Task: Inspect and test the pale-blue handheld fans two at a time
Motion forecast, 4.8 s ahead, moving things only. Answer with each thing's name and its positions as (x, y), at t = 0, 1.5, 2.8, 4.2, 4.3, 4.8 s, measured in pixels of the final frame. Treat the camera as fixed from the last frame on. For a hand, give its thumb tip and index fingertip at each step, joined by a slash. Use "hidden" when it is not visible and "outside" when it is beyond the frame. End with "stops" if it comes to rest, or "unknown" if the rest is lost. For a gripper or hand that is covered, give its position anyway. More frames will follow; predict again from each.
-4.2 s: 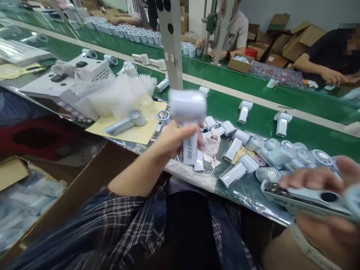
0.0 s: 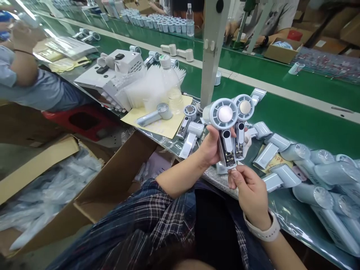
pale-blue handheld fan: (224, 129) (239, 140) (240, 141) (192, 146) (215, 145) (234, 145)
pale-blue handheld fan: (242, 121) (290, 158) (275, 158) (282, 163) (248, 150) (261, 161)
white charging cable: (234, 171) (239, 180) stops
left hand: (210, 124)/(232, 138) (240, 145)/(239, 143) (247, 162)/(240, 145) (216, 154)/(210, 147) (219, 155)/(211, 147) (227, 149)/(231, 147)
right hand: (231, 166)/(229, 178) (267, 171)/(265, 158) (263, 170)/(259, 162) (251, 161)/(256, 155) (238, 157)/(245, 153) (259, 178)/(253, 165)

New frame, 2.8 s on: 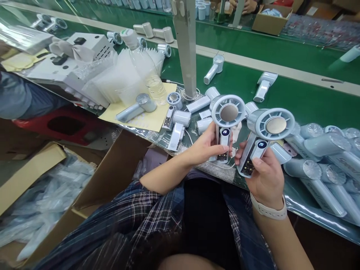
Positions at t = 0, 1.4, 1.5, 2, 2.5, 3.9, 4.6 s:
pale-blue handheld fan: (226, 124) (177, 137) (204, 133) (217, 130) (230, 131) (251, 128) (256, 135)
pale-blue handheld fan: (263, 138) (270, 143) (237, 133) (248, 143) (264, 138) (281, 139) (311, 153)
left hand: (233, 146)/(227, 129) (203, 142)/(197, 136) (208, 142)/(200, 136) (208, 135)/(217, 132) (234, 157)/(234, 136) (248, 122)/(234, 130) (251, 153)/(255, 130)
right hand: (252, 152)/(247, 145) (238, 145)/(244, 138) (227, 142)/(235, 138) (245, 162)/(241, 148) (277, 141)/(251, 138) (291, 135)/(275, 132) (273, 156)/(287, 136)

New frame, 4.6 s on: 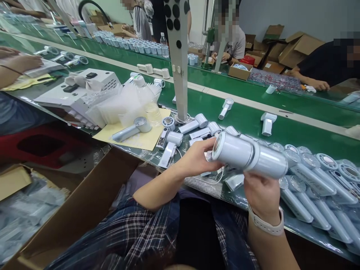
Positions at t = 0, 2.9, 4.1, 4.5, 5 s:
pale-blue handheld fan: (265, 163) outside hidden hidden hidden
pale-blue handheld fan: (226, 108) (226, 108) (236, 87) (194, 126) (202, 136)
pale-blue handheld fan: (268, 123) (268, 123) (252, 94) (221, 113) (216, 128)
right hand: (243, 166)/(251, 151) outside (235, 111)/(239, 108) (222, 149)/(226, 136) (226, 164)/(228, 163)

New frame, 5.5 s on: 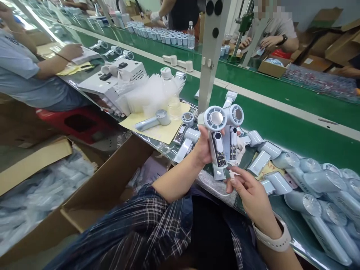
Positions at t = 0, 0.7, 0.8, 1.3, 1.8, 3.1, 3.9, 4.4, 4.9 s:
pale-blue handheld fan: (215, 135) (217, 135) (214, 135) (220, 146) hidden (235, 148) (236, 149) (236, 147) (242, 152)
pale-blue handheld fan: (233, 129) (236, 133) (233, 131) (240, 136) (265, 161) (275, 165) (274, 164) (274, 165) (281, 164)
white charging cable: (232, 176) (230, 177) (230, 173) (238, 178) (237, 186) stops
left hand: (200, 125)/(224, 136) (199, 125)/(223, 143) (197, 125)/(221, 143) (199, 140)/(225, 153) unknown
right hand: (229, 175)/(227, 172) (229, 174)/(222, 182) (230, 172)/(224, 182) (236, 172)/(230, 185) (247, 176)/(250, 161) (266, 179)/(257, 168) (270, 173)/(261, 167) (272, 176)/(262, 169) (271, 178)/(262, 169)

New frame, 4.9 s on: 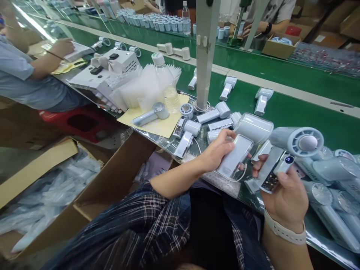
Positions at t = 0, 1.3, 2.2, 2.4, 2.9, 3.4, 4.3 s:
pale-blue handheld fan: (245, 143) (241, 142) (259, 153) (259, 154) (263, 150) (240, 178) (144, 124)
pale-blue handheld fan: (287, 154) (283, 157) (293, 165) (291, 164) (300, 169) (283, 197) hidden
left hand: (238, 143)/(233, 140) (243, 142)/(254, 150) (251, 165)/(240, 152) (253, 166)/(241, 151) (250, 170)/(250, 154) (245, 174)/(260, 172) (202, 145)/(202, 126)
right hand: (277, 168)/(267, 159) (265, 179)/(270, 157) (302, 168)/(296, 152) (296, 165)/(287, 153) (278, 174)/(280, 161) (278, 189)/(272, 179) unknown

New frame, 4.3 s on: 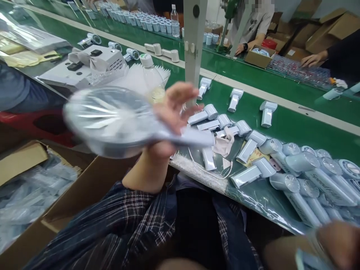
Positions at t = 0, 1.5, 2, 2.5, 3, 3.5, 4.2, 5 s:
pale-blue handheld fan: (235, 98) (235, 98) (235, 98) (242, 103) (218, 125) (210, 130) (212, 132) (205, 142)
pale-blue handheld fan: (268, 113) (268, 113) (268, 113) (255, 105) (236, 124) (226, 127) (229, 124) (226, 129)
white charging cable: (228, 173) (228, 173) (228, 173) (228, 173) (228, 173) (231, 165) (221, 174) (227, 172)

